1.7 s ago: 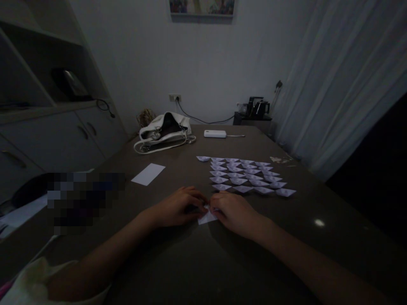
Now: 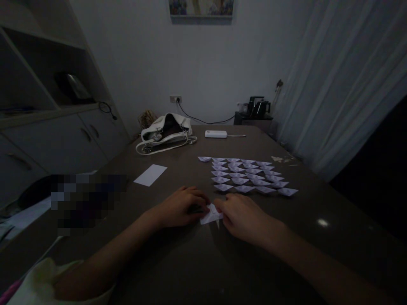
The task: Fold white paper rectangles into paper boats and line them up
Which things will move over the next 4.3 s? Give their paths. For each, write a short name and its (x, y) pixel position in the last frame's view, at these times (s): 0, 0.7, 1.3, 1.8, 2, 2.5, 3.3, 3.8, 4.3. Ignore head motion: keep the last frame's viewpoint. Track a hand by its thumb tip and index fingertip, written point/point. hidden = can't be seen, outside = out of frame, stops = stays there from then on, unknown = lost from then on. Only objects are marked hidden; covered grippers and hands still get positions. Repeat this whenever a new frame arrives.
right hand: (226, 215)/(220, 212) (227, 215)/(225, 217) (215, 202)/(215, 201) (221, 204)/(219, 203) (224, 204)/(221, 206) (228, 207)/(225, 208) (220, 204)/(219, 205) (218, 203)/(217, 204) (215, 201)/(215, 203)

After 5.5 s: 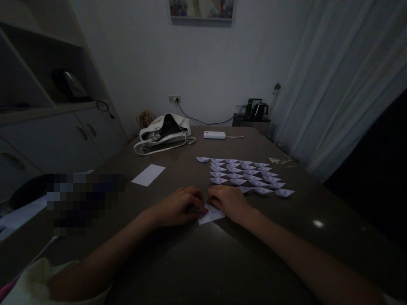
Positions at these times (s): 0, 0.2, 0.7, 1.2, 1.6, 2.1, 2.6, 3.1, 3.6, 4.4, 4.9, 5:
left hand: (201, 216)/(206, 214) (201, 216)/(206, 214) (201, 216)/(207, 213) (201, 216)/(207, 213) (202, 216)/(206, 214) (201, 216)/(206, 214) (202, 216)/(207, 213) (203, 217)/(207, 213) (205, 226)/(206, 214) (204, 225)/(207, 214) (193, 225)/(208, 213) (193, 224)/(208, 212)
right hand: (211, 199)/(211, 201) (212, 199)/(212, 202) (215, 202)/(216, 205) (224, 207)/(225, 208) (213, 202)/(215, 202) (210, 201)/(213, 201) (220, 206)/(224, 205) (221, 206)/(219, 206) (215, 221)/(208, 215) (224, 219)/(210, 218) stops

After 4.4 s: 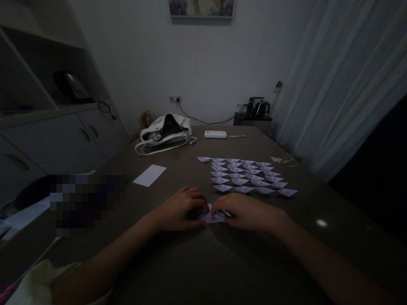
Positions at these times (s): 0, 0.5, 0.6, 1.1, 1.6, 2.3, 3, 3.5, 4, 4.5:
left hand: (206, 225)/(208, 214) (195, 225)/(209, 213) (195, 225)/(210, 213) (201, 228)/(209, 213) (202, 225)/(209, 214) (205, 225)/(209, 214) (207, 222)/(206, 215) (204, 219)/(208, 214) (208, 219)/(208, 214) (206, 214)/(207, 214)
right hand: (226, 219)/(212, 219) (227, 218)/(212, 218) (227, 219)/(212, 218) (227, 217)/(212, 219) (229, 218)/(213, 219) (227, 218)/(214, 220) (217, 226)/(214, 218) (212, 220)/(214, 218) (213, 214)/(214, 216) (216, 215)/(213, 214)

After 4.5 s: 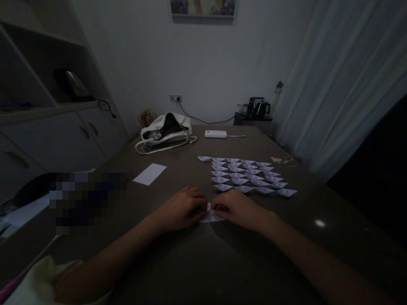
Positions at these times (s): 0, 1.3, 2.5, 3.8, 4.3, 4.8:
left hand: (206, 213)/(208, 213) (207, 212)/(210, 210) (202, 216)/(205, 219) (193, 214)/(195, 220) stops
right hand: (216, 214)/(213, 213) (217, 210)/(214, 209) (226, 208)/(214, 216) (218, 211)/(221, 212) (214, 211)/(222, 211) (225, 210)/(231, 209)

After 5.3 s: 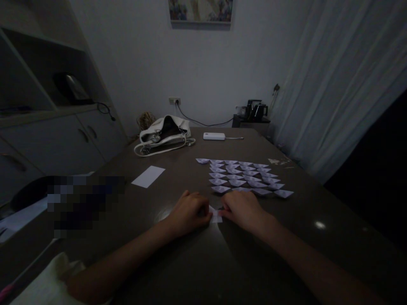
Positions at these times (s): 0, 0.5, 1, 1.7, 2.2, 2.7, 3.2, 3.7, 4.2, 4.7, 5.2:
partly folded white paper: (212, 215) (209, 215) (210, 216) (210, 213) (209, 210) (207, 205) (207, 206) (207, 208) (207, 212) (207, 215) (205, 217)
left hand: (211, 215)/(206, 215) (197, 213)/(190, 214) (206, 218)/(208, 214) (203, 212)/(204, 212) (201, 210)/(200, 211) (203, 208)/(203, 208) (200, 207)/(202, 205) (201, 208)/(203, 206) (201, 211)/(200, 208) (200, 210)/(203, 211) (199, 215)/(202, 217)
right hand: (222, 212)/(228, 211) (223, 212)/(229, 211) (224, 213)/(229, 212) (225, 203)/(225, 203) (211, 217)/(211, 207) (214, 204)/(212, 206) (212, 203)/(208, 206) (211, 207)/(213, 210) (214, 211)/(213, 209) (216, 210)/(211, 213) (213, 218)/(209, 217)

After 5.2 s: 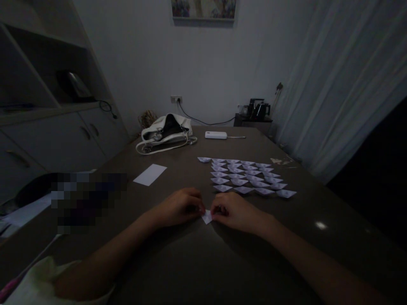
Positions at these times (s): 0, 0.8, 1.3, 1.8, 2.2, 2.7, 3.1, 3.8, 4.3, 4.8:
left hand: (201, 214)/(204, 215) (203, 216)/(206, 215) (203, 218)/(208, 217) (203, 218)/(207, 219) (201, 217)/(208, 219) (201, 216)/(213, 217) (201, 216)/(212, 216) (201, 216)/(212, 217) (201, 216)/(212, 217) (199, 218)/(217, 212)
right hand: (215, 217)/(211, 216) (220, 216)/(213, 216) (218, 217)/(214, 215) (219, 214)/(214, 214) (220, 211)/(215, 212) (223, 206)/(217, 208) (223, 205)/(217, 207) (215, 206)/(216, 207) (222, 202)/(219, 204) (224, 201)/(221, 203)

